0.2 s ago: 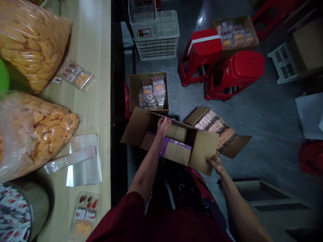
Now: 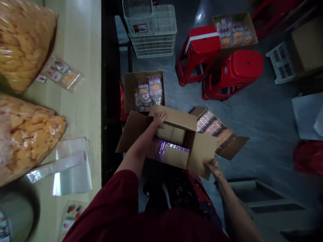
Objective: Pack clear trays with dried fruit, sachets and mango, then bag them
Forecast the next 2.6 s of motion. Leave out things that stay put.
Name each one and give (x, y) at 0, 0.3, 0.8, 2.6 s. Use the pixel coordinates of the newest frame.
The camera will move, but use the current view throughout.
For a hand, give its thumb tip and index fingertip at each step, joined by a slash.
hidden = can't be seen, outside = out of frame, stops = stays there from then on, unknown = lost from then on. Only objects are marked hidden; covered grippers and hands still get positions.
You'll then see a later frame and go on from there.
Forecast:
brown cardboard box with purple tape: (169, 140) (168, 143) (172, 150) (143, 148)
left hand: (169, 122)/(168, 114) (164, 123)/(165, 124) (162, 126)/(160, 120) unknown
right hand: (203, 160)/(206, 157) (203, 151)/(211, 143) (194, 135)/(188, 128) (161, 145)/(160, 141)

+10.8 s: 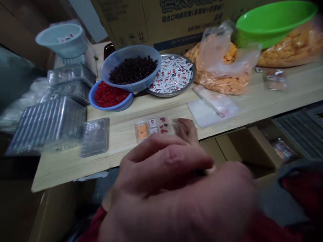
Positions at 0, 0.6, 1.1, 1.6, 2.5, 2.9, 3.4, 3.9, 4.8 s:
clear tray filled with mango, sachets and dried fruit: (153, 128) (153, 128) (159, 131) (161, 132) (150, 136) (153, 136) (157, 133) (162, 129) (176, 129)
small clear plastic bag: hidden hidden hidden hidden (198, 109) (198, 109) (195, 113) (196, 113) (181, 125)
right hand: (180, 125)/(178, 120) (200, 119)/(199, 121) (196, 117)/(198, 118) (174, 131)/(174, 121) (193, 119)/(192, 119) (193, 118)/(193, 118) (193, 117)/(197, 121) (192, 119)/(196, 121) (190, 119)/(191, 120)

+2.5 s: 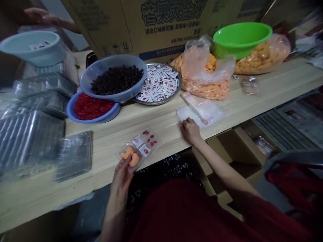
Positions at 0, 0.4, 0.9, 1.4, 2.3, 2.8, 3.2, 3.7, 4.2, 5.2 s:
clear tray filled with mango, sachets and dried fruit: (140, 148) (143, 148) (147, 144) (152, 139) (167, 139) (165, 138) (166, 140) (165, 139) (169, 141) (162, 143)
small clear plastic bag: (188, 116) (188, 116) (185, 119) (185, 120) (172, 133) (171, 133) (171, 133) (172, 132) (171, 137) (167, 136)
left hand: (131, 157)/(131, 152) (134, 157)/(133, 151) (142, 153)/(140, 146) (147, 147)/(144, 140) (165, 151)/(161, 146) (163, 147)/(158, 142) (165, 149)/(160, 143) (162, 150)/(158, 144) (170, 150)/(166, 147) (163, 153)/(160, 150)
right hand: (184, 125)/(183, 126) (184, 124)/(183, 124) (183, 124)/(187, 128) (182, 126)/(186, 128) (181, 126)/(181, 127) (181, 128)/(181, 129) (179, 124)/(178, 125) (179, 124)/(179, 126) (179, 123)/(177, 125) (179, 130)/(177, 127)

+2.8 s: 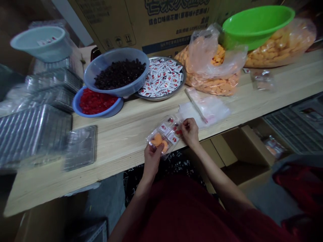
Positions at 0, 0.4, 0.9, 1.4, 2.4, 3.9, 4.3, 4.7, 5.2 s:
clear tray filled with mango, sachets and dried fruit: (166, 134) (167, 136) (166, 135) (170, 137) (163, 138) (171, 140) (172, 137) (173, 135) (176, 136)
small clear plastic bag: (173, 129) (173, 130) (174, 128) (173, 133) (169, 133) (179, 134) (185, 126) stops
left hand: (164, 143)/(160, 138) (166, 145)/(161, 139) (163, 146)/(159, 140) (171, 146)/(167, 143) (163, 149)/(161, 146) (170, 152)/(166, 147) unknown
right hand: (184, 125)/(184, 126) (181, 121)/(180, 122) (182, 120)/(182, 122) (181, 119)/(179, 121) (181, 127)/(179, 124) (180, 121)/(179, 122) (178, 115)/(180, 116) (179, 114)/(180, 117) (182, 134)/(181, 133)

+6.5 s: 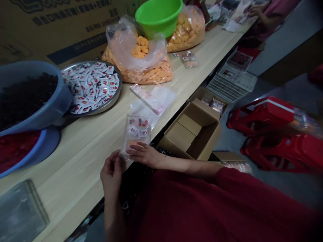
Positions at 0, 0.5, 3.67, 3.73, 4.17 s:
clear tray filled with mango, sachets and dried fruit: (137, 134) (159, 147) hidden hidden hidden
small clear plastic bag: (137, 134) (159, 147) hidden hidden hidden
left hand: (120, 158)/(118, 153) (134, 157)/(135, 147) outside outside outside
right hand: (137, 160)/(130, 159) (176, 146)/(162, 143) unknown

